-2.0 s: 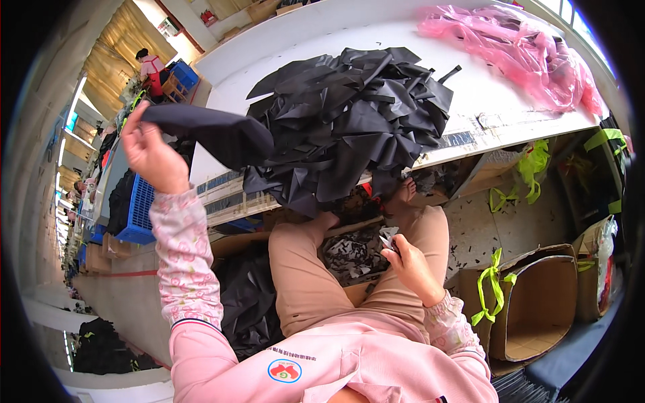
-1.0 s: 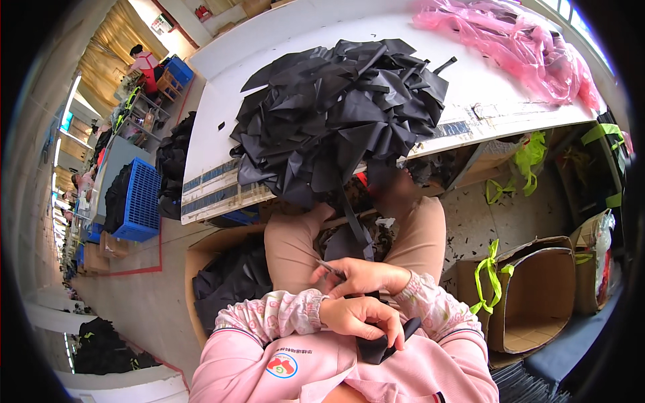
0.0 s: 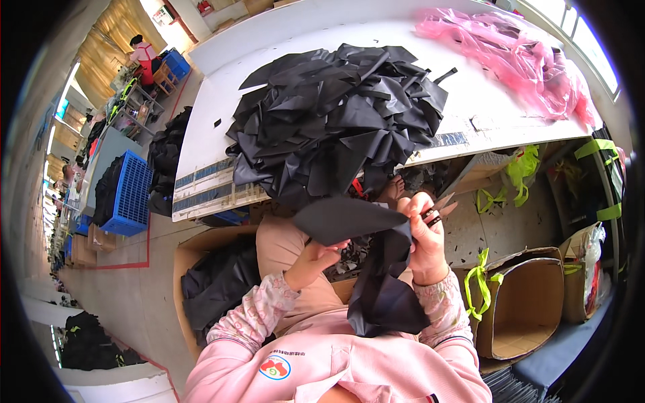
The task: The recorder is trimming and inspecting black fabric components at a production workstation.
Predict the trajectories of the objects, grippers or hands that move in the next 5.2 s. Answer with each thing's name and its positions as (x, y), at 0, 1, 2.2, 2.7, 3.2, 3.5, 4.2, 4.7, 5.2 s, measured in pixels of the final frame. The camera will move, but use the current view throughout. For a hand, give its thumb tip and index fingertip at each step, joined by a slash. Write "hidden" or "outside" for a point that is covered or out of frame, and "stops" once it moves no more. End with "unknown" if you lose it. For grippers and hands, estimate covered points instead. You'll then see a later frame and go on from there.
black fabric piece: (378, 242) (331, 256) (295, 290) (356, 229) (371, 212) (377, 212) (363, 231) (356, 270) (354, 267)
metal thread snips: (437, 211) (375, 281) (374, 273) (404, 233) (456, 232) (392, 272) (388, 253) (383, 251) (379, 250)
left hand: (339, 256)/(346, 243) (268, 284)/(261, 284) (294, 291)/(287, 264) (339, 256)/(325, 214) (335, 230)/(317, 195) (348, 238)/(342, 211) (350, 253)/(351, 237) (348, 244)/(354, 242) (350, 266)/(355, 254)
right hand: (418, 219)/(415, 212) (359, 305)/(351, 299) (359, 297)/(342, 282) (379, 245)/(380, 215) (428, 220)/(444, 206) (377, 250)/(379, 226) (371, 251)/(372, 243) (363, 255)/(368, 251) (363, 249)/(368, 249)

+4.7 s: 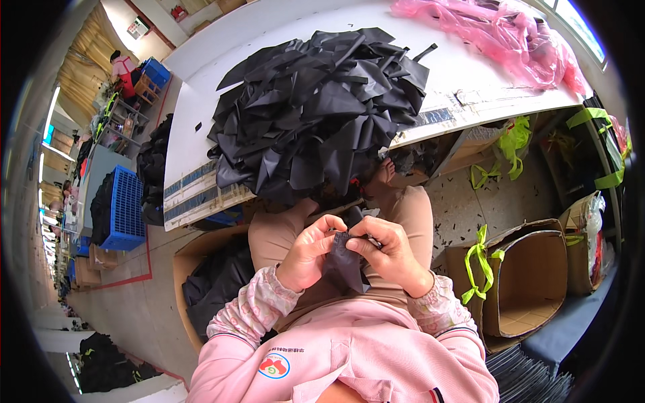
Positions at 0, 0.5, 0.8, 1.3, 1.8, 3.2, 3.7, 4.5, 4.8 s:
black fabric piece: (345, 262) (344, 259) (344, 266) (331, 236) (335, 228) (332, 227) (336, 229) (336, 233) (338, 242)
metal thread snips: (371, 240) (367, 239) (378, 217) (361, 221) (341, 243) (341, 241) (343, 242) (361, 230) (357, 245)
left hand: (334, 236)/(340, 233) (340, 258)/(344, 246) (339, 258)/(342, 247) (328, 237)/(326, 227) (329, 241)/(329, 232) (326, 239)/(324, 231) (333, 247)/(331, 238) (335, 249)/(337, 240) (332, 255)/(335, 249)
right hand: (350, 246)/(355, 241) (351, 240)/(357, 239) (351, 237)/(350, 228) (352, 236)/(357, 231) (331, 256)/(344, 260) (333, 258)/(353, 260) (332, 254)/(349, 256) (349, 243)/(362, 252) (351, 261)/(370, 255)

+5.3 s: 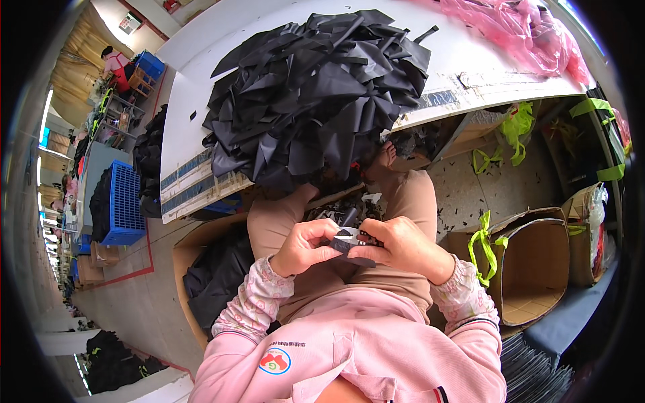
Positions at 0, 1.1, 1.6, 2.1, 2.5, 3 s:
black fabric piece: (345, 246) (344, 273) (345, 281) (347, 275) (340, 232) (343, 237)
metal thread snips: (357, 239) (365, 253) (360, 261) (364, 248) (355, 241) (356, 237)
left hand: (338, 253)/(344, 245) (328, 267)/(329, 264) (330, 276)/(328, 275) (336, 267)/(338, 266) (336, 236)/(341, 231) (337, 241)/(342, 234)
right hand: (355, 256)/(373, 240) (364, 273)/(376, 255) (359, 280)/(368, 261) (363, 270)/(375, 253) (350, 257)/(368, 241) (352, 254)/(372, 241)

